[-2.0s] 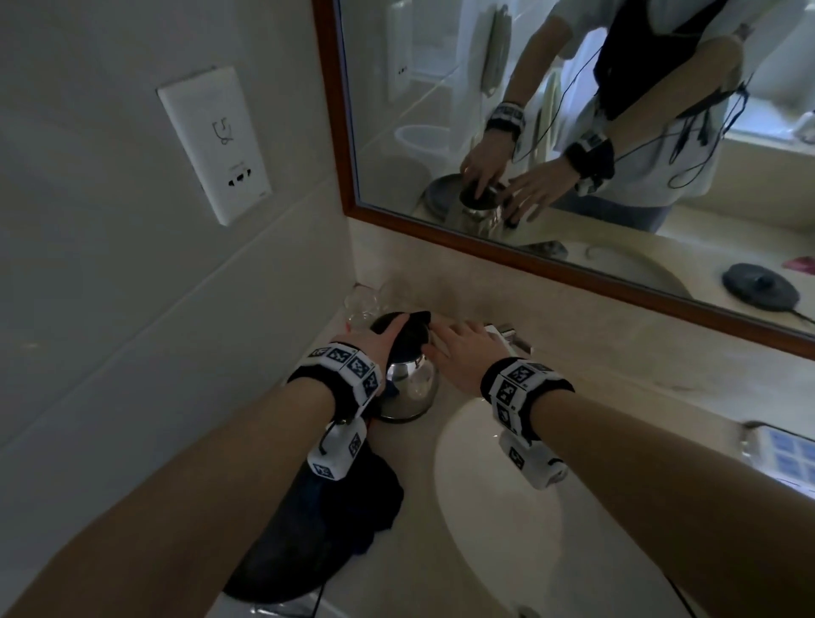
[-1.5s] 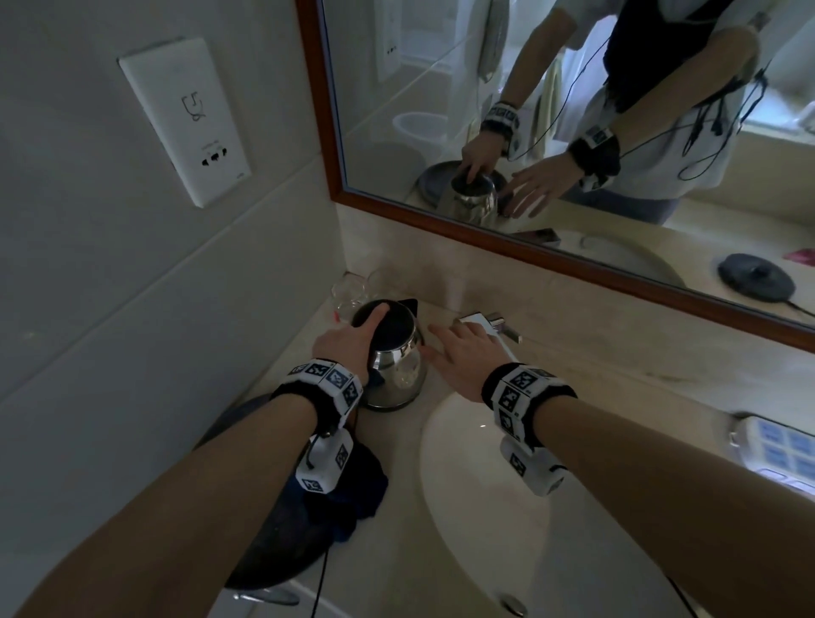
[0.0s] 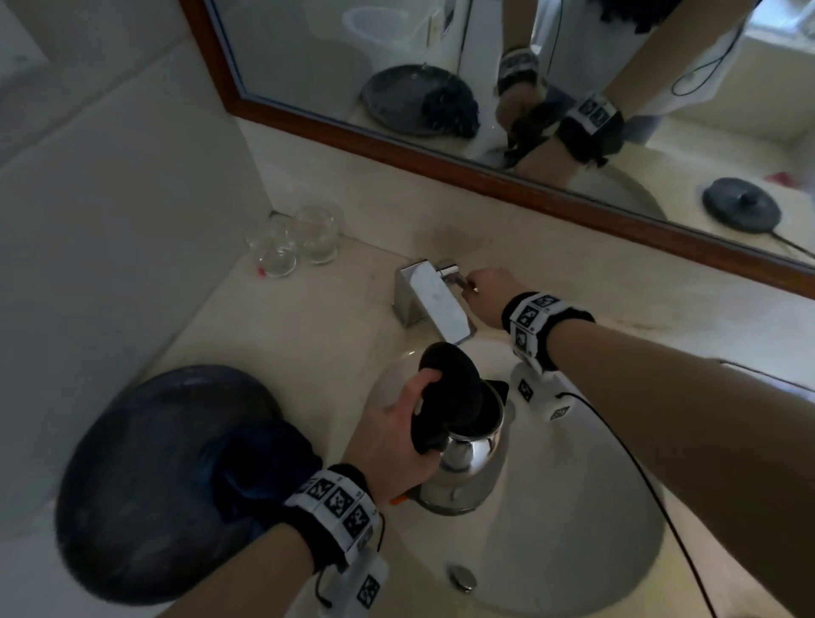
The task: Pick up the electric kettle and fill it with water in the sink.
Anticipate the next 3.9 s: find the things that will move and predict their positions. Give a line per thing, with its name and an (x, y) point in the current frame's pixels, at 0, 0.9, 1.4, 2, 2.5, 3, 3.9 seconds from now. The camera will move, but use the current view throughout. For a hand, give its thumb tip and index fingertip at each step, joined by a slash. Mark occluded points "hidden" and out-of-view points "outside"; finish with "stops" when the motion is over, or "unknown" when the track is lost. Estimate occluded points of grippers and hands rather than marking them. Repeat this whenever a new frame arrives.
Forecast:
steel electric kettle with black lid: (461, 446) (453, 384) stops
left hand: (441, 442)/(439, 371) (425, 378)/(409, 309) (421, 377)/(407, 306) stops

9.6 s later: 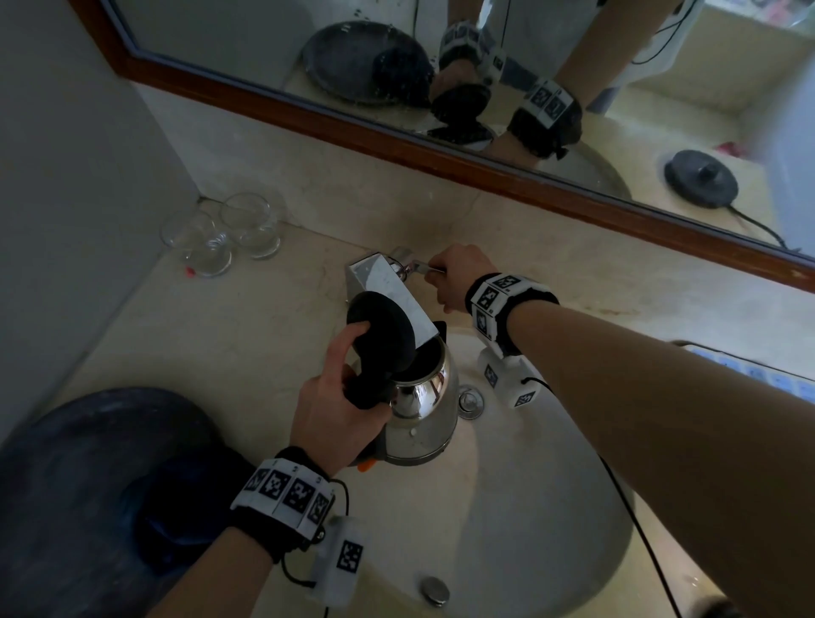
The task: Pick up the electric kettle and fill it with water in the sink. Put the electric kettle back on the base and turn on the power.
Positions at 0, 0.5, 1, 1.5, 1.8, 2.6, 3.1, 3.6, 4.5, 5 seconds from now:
steel electric kettle with black lid: (415, 403) (416, 401) (417, 401) (418, 401) (419, 403) (444, 455) (494, 474) (531, 478) outside outside
left hand: (390, 399)/(373, 324) (389, 396)/(372, 324) (390, 398)/(369, 325) (392, 397)/(370, 325) (392, 398)/(375, 327) (410, 441)/(424, 358) (458, 457)/(495, 362) (485, 464)/(526, 394) outside outside
right hand: (432, 273)/(431, 285) (433, 277)/(432, 289) (432, 274)/(432, 288) (429, 274)/(433, 283) (424, 283)/(431, 282) (499, 396)/(480, 374) (541, 430)/(540, 419) (578, 439)/(572, 424) outside outside

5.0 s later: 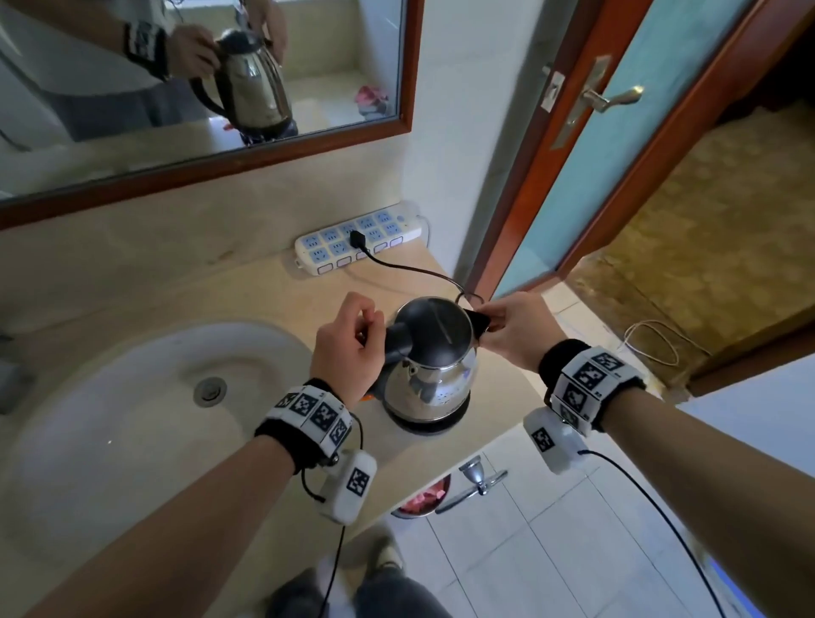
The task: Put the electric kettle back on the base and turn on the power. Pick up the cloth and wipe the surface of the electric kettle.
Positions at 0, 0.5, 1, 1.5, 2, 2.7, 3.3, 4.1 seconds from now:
steel electric kettle with black lid: (429, 363) (437, 364) (449, 369) (445, 377) (445, 377) (445, 377) hidden hidden
left hand: (375, 315)/(370, 320) (381, 325)/(378, 332) (397, 336)/(393, 342) (357, 362)/(352, 367) (340, 447)/(319, 470) (235, 487)/(210, 522) outside outside
right hand: (475, 339)/(466, 326) (486, 341)/(472, 337) (497, 337)/(476, 330) (472, 434)/(469, 445) (406, 463)/(378, 407) (275, 495)/(235, 445) outside outside

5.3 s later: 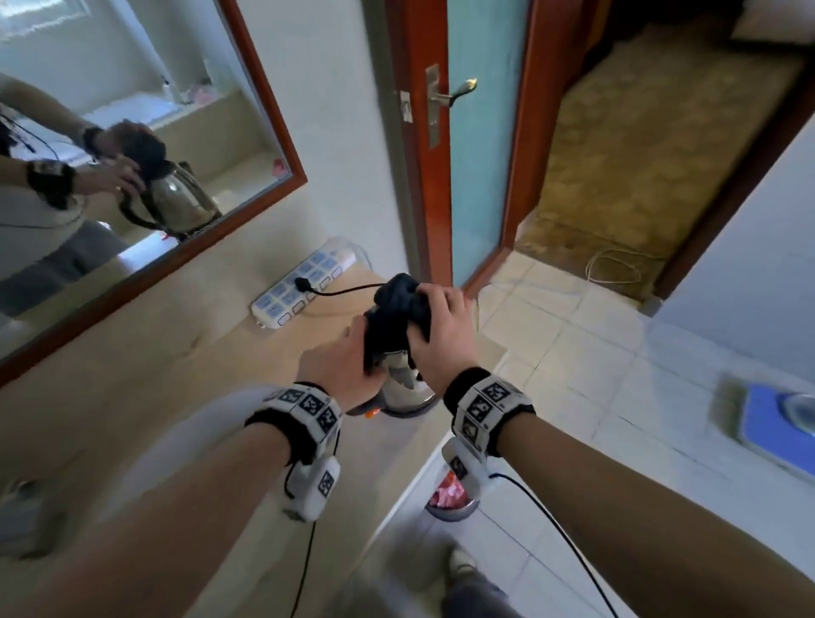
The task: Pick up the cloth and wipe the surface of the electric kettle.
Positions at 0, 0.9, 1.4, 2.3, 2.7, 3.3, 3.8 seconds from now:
steel electric kettle with black lid: (401, 363) (400, 345) (400, 348) (399, 355) (400, 349) stops
dark blue cloth: (399, 310) (392, 381) (394, 398) (423, 333) (444, 358) (442, 342) (445, 343)
left hand: (385, 363)/(367, 330) (370, 358)/(364, 336) (383, 344)/(367, 335) (380, 343)/(364, 340) (373, 334)/(364, 335) (355, 321)/(354, 339) (360, 307)/(353, 328)
right hand: (413, 327)/(419, 292) (386, 383)/(404, 369) (391, 413)/(403, 404) (435, 313)/(434, 316) (450, 335)/(444, 335) (443, 319)/(430, 310) (442, 329)/(431, 323)

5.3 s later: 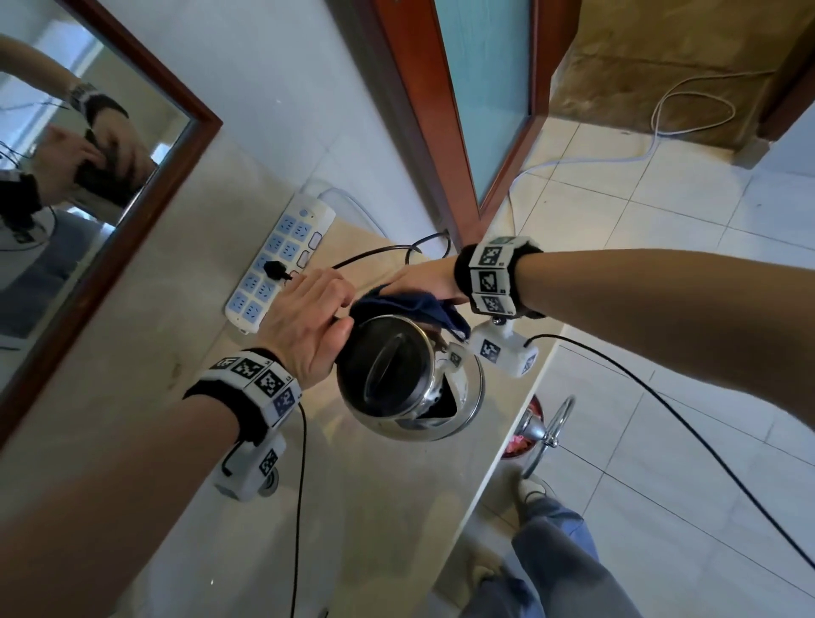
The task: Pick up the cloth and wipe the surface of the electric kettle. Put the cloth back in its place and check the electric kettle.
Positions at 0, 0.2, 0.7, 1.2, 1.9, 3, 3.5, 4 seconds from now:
steel electric kettle with black lid: (407, 376) (407, 375) (410, 366) (413, 355) (402, 352) (416, 345) (440, 355) (440, 355)
dark blue cloth: (407, 307) (420, 311) (458, 334) (468, 349) (417, 386) (470, 370) (171, 322) outside
left hand: (349, 308)/(345, 308) (352, 307)/(351, 318) (347, 311)/(339, 331) (329, 343)/(328, 364) (341, 381)/(345, 388) (340, 387)/(337, 422) (53, 511)/(71, 476) outside
right hand: (385, 304)/(391, 321) (392, 308)/(404, 325) (443, 311)/(429, 305) (455, 321)/(442, 310) (448, 376)/(451, 330) (492, 350)/(483, 335) (117, 258)/(148, 275) outside

